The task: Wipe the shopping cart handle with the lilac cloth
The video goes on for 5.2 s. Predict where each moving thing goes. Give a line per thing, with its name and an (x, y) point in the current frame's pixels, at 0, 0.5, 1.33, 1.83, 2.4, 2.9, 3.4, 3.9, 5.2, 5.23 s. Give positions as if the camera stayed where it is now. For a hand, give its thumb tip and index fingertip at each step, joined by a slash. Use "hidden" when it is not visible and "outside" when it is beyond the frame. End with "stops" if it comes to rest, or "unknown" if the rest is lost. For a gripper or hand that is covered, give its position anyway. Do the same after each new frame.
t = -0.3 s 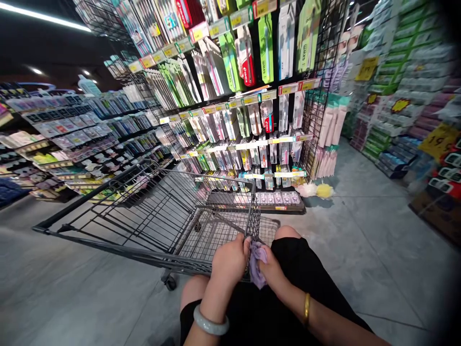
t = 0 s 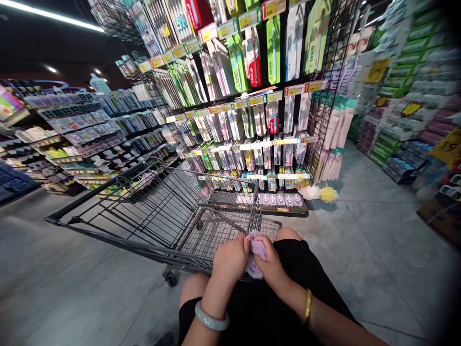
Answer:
gray wire shopping cart: (187, 216) (187, 215) (183, 215) (183, 214) (181, 217) (182, 225) (188, 226) (193, 223) (195, 231) (194, 231)
lilac cloth: (256, 254) (254, 259) (243, 220) (235, 237) (236, 243) (242, 223) (250, 223) (255, 233) (236, 248) (237, 245)
left hand: (249, 237)/(244, 244) (246, 237)/(244, 244) (241, 243)/(240, 254) (243, 256)/(241, 260) (245, 260)/(242, 265) (247, 268)/(243, 273) (246, 284)/(241, 290) (247, 297)/(240, 304) (217, 303)/(213, 310) (215, 302)/(211, 310)
right hand: (255, 255)/(254, 243) (259, 257)/(253, 244) (246, 227)/(238, 228) (235, 239)/(238, 237) (236, 238)/(239, 237) (243, 222)/(244, 222) (249, 222)/(249, 223) (254, 234)/(256, 234) (236, 250)/(236, 249) (236, 247)/(236, 246)

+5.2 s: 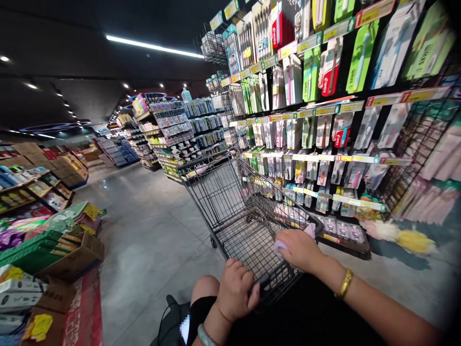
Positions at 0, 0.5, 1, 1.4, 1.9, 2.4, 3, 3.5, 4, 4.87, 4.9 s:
gray wire shopping cart: (245, 219) (240, 216) (230, 216) (227, 216) (228, 220) (230, 217) (224, 215) (224, 224) stops
lilac cloth: (281, 247) (284, 241) (242, 258) (240, 258) (280, 269) (269, 248) (282, 259) (268, 235) (246, 257) (223, 261) (224, 262)
left hand: (257, 285)/(252, 290) (220, 274)/(223, 279) (233, 256)/(232, 266) (234, 261)/(232, 273) (235, 263)/(232, 277) (233, 261)/(231, 277) (219, 266)/(217, 283) (207, 275)/(203, 293) (193, 276)/(186, 293) (236, 293)/(224, 267) (238, 293)/(226, 268)
right hand: (280, 249)/(280, 248) (255, 254)/(256, 252) (244, 258)/(244, 258) (241, 257)/(243, 257) (260, 246)/(262, 248) (263, 253)/(268, 251) (261, 248)/(263, 252) (255, 229)/(256, 229) (246, 256)/(250, 256) (229, 256)/(233, 256) (228, 259)/(232, 258)

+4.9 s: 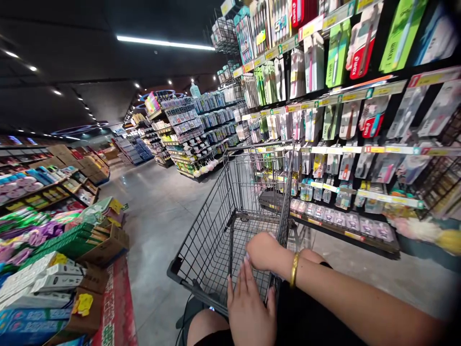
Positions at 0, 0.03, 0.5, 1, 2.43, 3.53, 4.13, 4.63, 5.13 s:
gray wire shopping cart: (245, 223) (245, 223) (250, 224) (257, 225) (271, 227) (267, 222) (252, 218) (250, 211) (273, 227)
lilac cloth: (247, 258) (248, 259) (273, 283) (257, 301) (228, 255) (249, 229) (244, 229) (246, 229) (258, 235)
left hand: (265, 292)/(249, 265) (266, 291)/(252, 265) (261, 311)/(253, 321) unknown
right hand: (253, 254)/(256, 253) (252, 256)/(256, 255) (254, 267)/(255, 264) (247, 291)/(242, 275) (233, 254)/(231, 249) (251, 235)/(250, 227) (246, 234)/(246, 227) (246, 230)/(246, 226) (261, 239)/(259, 230)

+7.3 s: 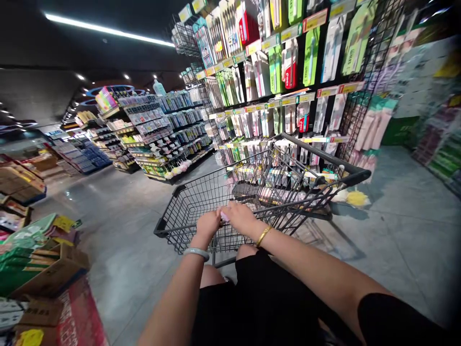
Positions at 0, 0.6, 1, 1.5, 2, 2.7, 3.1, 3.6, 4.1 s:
gray wire shopping cart: (249, 202) (249, 203) (247, 202) (247, 199) (245, 198) (246, 198) (243, 197) (243, 198) (227, 209)
lilac cloth: (225, 216) (248, 210) (287, 196) (280, 193) (277, 191) (276, 189) (244, 202) (272, 195) (264, 194)
right hand: (229, 216)/(225, 212) (251, 212)/(243, 207) (287, 203)/(278, 196) (277, 200)/(277, 199) (274, 188)/(283, 192) (271, 185)/(281, 192) (245, 196)/(252, 198) (267, 196)/(272, 193) (261, 191)/(268, 192)

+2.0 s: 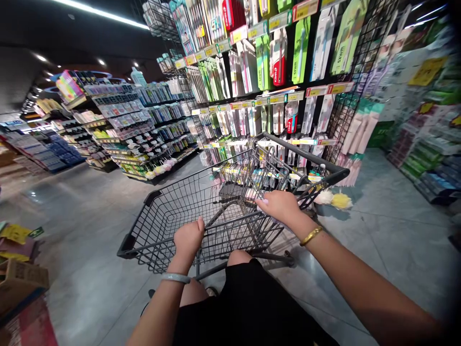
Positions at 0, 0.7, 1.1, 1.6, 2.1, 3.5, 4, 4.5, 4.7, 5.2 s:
gray wire shopping cart: (227, 210) (228, 209) (225, 208) (225, 210) (205, 225) (233, 221) (237, 229) (248, 227) (247, 224) (246, 219)
lilac cloth: (262, 203) (261, 200) (225, 217) (256, 209) (248, 207) (233, 234) (266, 239) (254, 243) (272, 238) (275, 257)
left hand: (201, 220)/(200, 234) (200, 220)/(199, 233) (201, 224)/(199, 227) (197, 222)/(196, 231) (193, 227)/(195, 226) (230, 223)/(227, 233) (232, 228)/(229, 240) (229, 227)/(226, 236) (215, 230)/(212, 240) (219, 229)/(216, 240)
right hand: (259, 200)/(269, 203) (255, 197)/(267, 203) (225, 211)/(235, 211) (250, 210)/(256, 206) (244, 205)/(252, 204) (234, 228)/(240, 230) (265, 237)/(273, 238) (251, 241)/(256, 238) (265, 235)/(271, 231) (254, 235)/(264, 238)

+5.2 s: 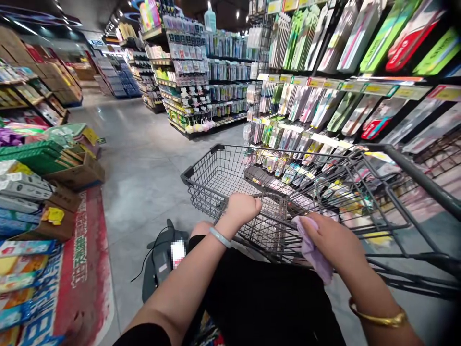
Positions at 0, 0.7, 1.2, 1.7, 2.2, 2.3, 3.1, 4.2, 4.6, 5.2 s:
gray wire shopping cart: (288, 202) (307, 202) (300, 204) (296, 200) (295, 202) (293, 198) (285, 195) (285, 193) (293, 199) (298, 198)
lilac cloth: (313, 248) (294, 202) (286, 222) (269, 215) (258, 212) (233, 198) (224, 198) (232, 219) (226, 210) (235, 218)
left hand: (258, 198)/(249, 207) (300, 215)/(307, 194) (282, 229)/(289, 211) (269, 221)/(275, 203) (254, 217)/(262, 202) (233, 205)/(240, 190) (224, 203)/(225, 189) (228, 210)/(220, 200) (226, 204)/(217, 196) (232, 211)/(224, 205)
right hand: (297, 220)/(303, 227) (318, 194)/(289, 189) (293, 213)/(291, 221) (277, 203)/(276, 210) (268, 203)/(268, 211) (268, 201)/(269, 212) (247, 206)/(253, 212) (247, 205)/(255, 211) (248, 205)/(257, 210) (249, 206)/(258, 210)

